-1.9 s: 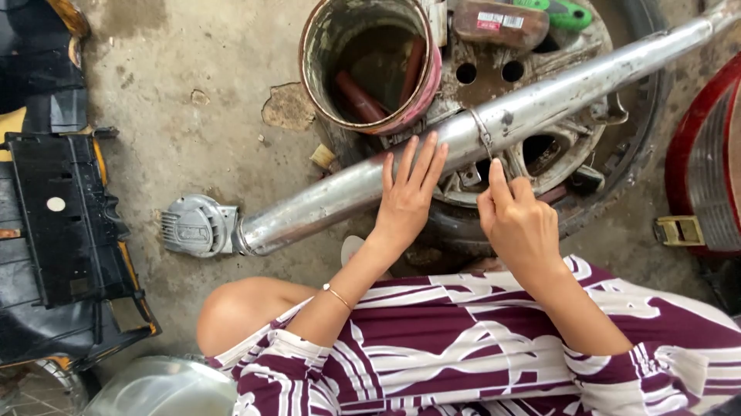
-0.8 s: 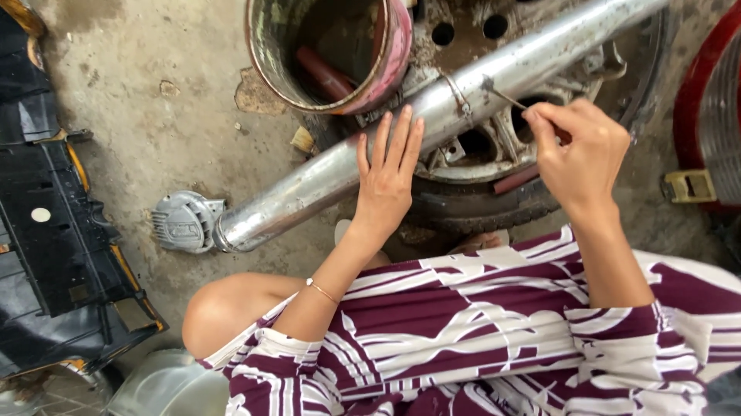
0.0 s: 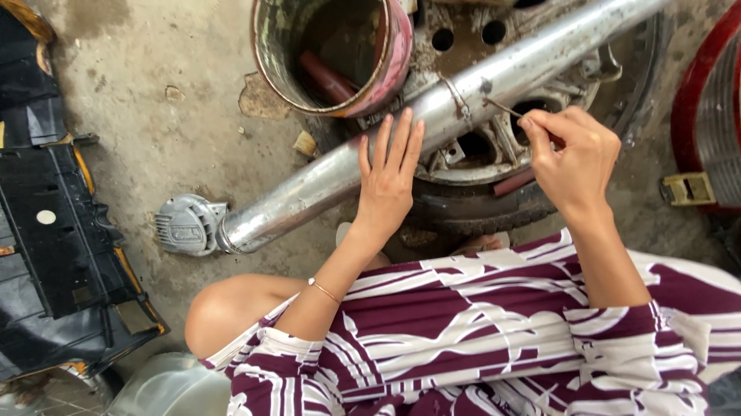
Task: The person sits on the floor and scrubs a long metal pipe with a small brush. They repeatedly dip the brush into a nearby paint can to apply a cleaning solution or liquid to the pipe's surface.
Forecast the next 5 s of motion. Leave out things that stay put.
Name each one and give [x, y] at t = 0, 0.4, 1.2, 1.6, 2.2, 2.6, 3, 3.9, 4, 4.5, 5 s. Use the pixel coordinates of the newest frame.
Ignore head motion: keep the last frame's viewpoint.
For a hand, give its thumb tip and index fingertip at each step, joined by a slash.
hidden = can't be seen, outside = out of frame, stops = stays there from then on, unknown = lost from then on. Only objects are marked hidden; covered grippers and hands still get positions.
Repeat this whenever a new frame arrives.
small red-handled metal scraping tool: [527, 120] [526, 121] [521, 95] [524, 96] [521, 100] [526, 93] [517, 106] [519, 103] [517, 105] [513, 102] [517, 107]
right hand: [526, 115]/[526, 115] [526, 117]/[523, 118] [505, 86]/[530, 94] [510, 84]/[526, 93] [504, 87]/[530, 99] [506, 86]/[523, 97] [500, 91]/[522, 107] [508, 89]/[525, 110] [503, 89]/[524, 111] [501, 81]/[521, 103] [502, 87]/[523, 104]

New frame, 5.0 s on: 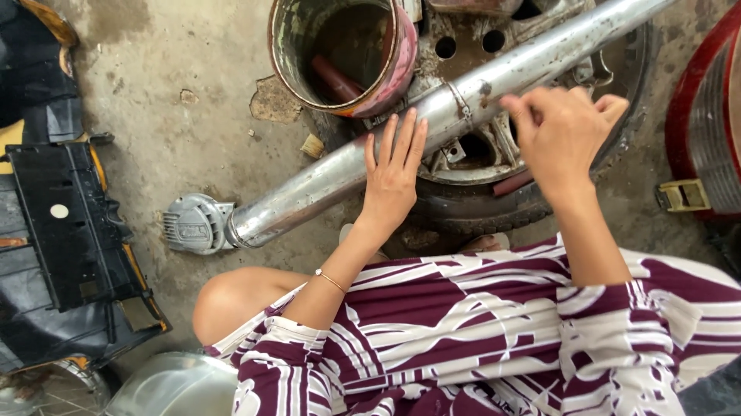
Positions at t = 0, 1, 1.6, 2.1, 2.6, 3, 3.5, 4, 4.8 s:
small red-handled metal scraping tool: [514, 109] [514, 113] [509, 118] [503, 124] [513, 116] [507, 123] [505, 121] [509, 119] [512, 114]
left hand: [395, 159]/[424, 123] [393, 159]/[424, 123] [395, 158]/[424, 123] [414, 155]/[425, 124] [413, 154]/[424, 123] [413, 156]/[423, 124] [412, 156]/[424, 124] [410, 155]/[425, 123] [394, 160]/[423, 123]
right hand: [501, 90]/[520, 107] [505, 102]/[522, 120] [506, 97]/[515, 130] [498, 111]/[509, 128] [506, 106]/[513, 126] [496, 110]/[504, 131] [496, 112]/[506, 129] [499, 109]/[514, 125] [501, 100]/[516, 120]

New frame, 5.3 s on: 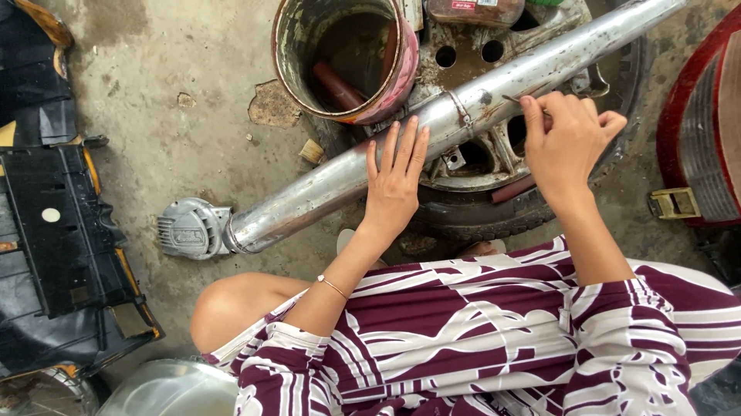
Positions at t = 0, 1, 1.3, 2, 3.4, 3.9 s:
small red-handled metal scraping tool: [529, 106] [539, 108] [538, 107] [510, 116] [519, 110] [532, 108]
left hand: [395, 169]/[425, 131] [415, 163]/[426, 131] [416, 163]/[427, 132] [416, 163]/[426, 130] [398, 166]/[426, 130] [417, 162]/[428, 129]
right hand: [526, 95]/[535, 119] [527, 97]/[548, 111] [525, 95]/[542, 115] [498, 107]/[513, 121] [509, 96]/[533, 121] [516, 96]/[539, 111]

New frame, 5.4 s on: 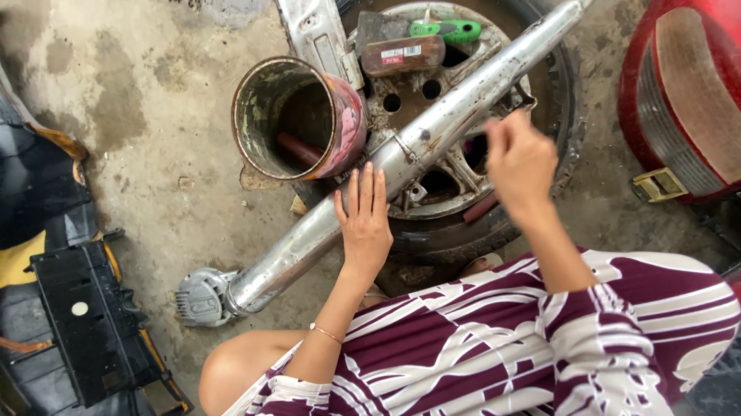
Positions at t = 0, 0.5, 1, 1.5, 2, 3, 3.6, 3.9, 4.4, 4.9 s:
small red-handled metal scraping tool: [493, 125] [500, 122] [500, 123] [501, 120] [500, 123] [499, 121] [493, 128] [485, 134] [487, 129] [477, 140]
right hand: [486, 125]/[498, 139] [490, 120]/[500, 134] [491, 121]/[496, 134] [499, 106]/[502, 109] [496, 117]/[501, 120] [497, 117]/[499, 124] [495, 123]/[494, 127] [484, 130]/[485, 136] [490, 123]/[491, 131] [481, 136]/[477, 142]

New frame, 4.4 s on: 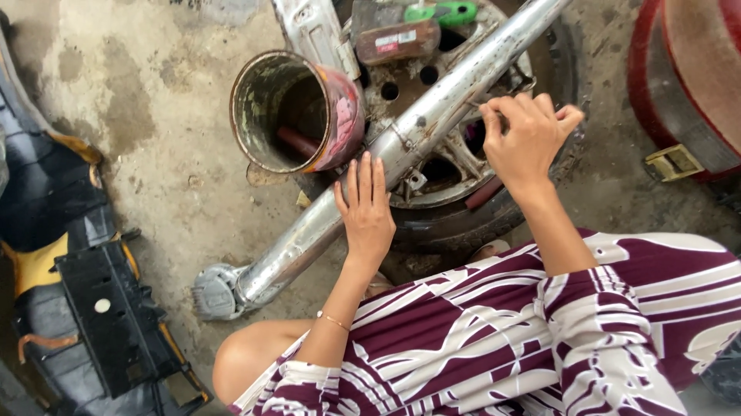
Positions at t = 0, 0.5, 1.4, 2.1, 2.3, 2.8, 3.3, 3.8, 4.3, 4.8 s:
small red-handled metal scraping tool: [486, 111] [476, 123] [491, 104] [486, 105] [486, 107] [488, 109] [484, 112] [466, 123] [472, 117] [474, 117]
right hand: [489, 105]/[490, 113] [480, 119]/[476, 125] [493, 101]/[495, 108] [486, 102]/[492, 109] [486, 104]/[490, 112] [490, 106]/[490, 112] [489, 111]/[485, 119] [466, 117]/[465, 124] [470, 109]/[475, 116] [473, 106]/[476, 115]

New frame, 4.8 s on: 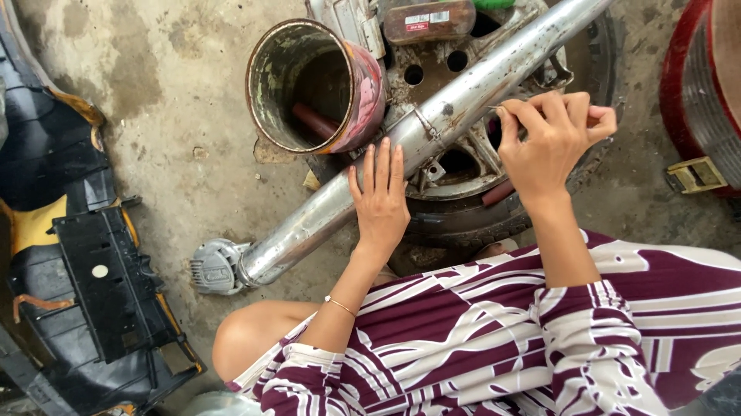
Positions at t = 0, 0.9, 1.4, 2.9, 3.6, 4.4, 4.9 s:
small red-handled metal scraping tool: [505, 111] [525, 94] [525, 98] [539, 93] [525, 97] [524, 96] [515, 107]
right hand: [505, 98]/[507, 108] [525, 83]/[527, 93] [525, 91]/[528, 95] [537, 89]/[535, 104] [529, 95]/[526, 103] [522, 93]/[528, 105] [526, 98]/[516, 109]

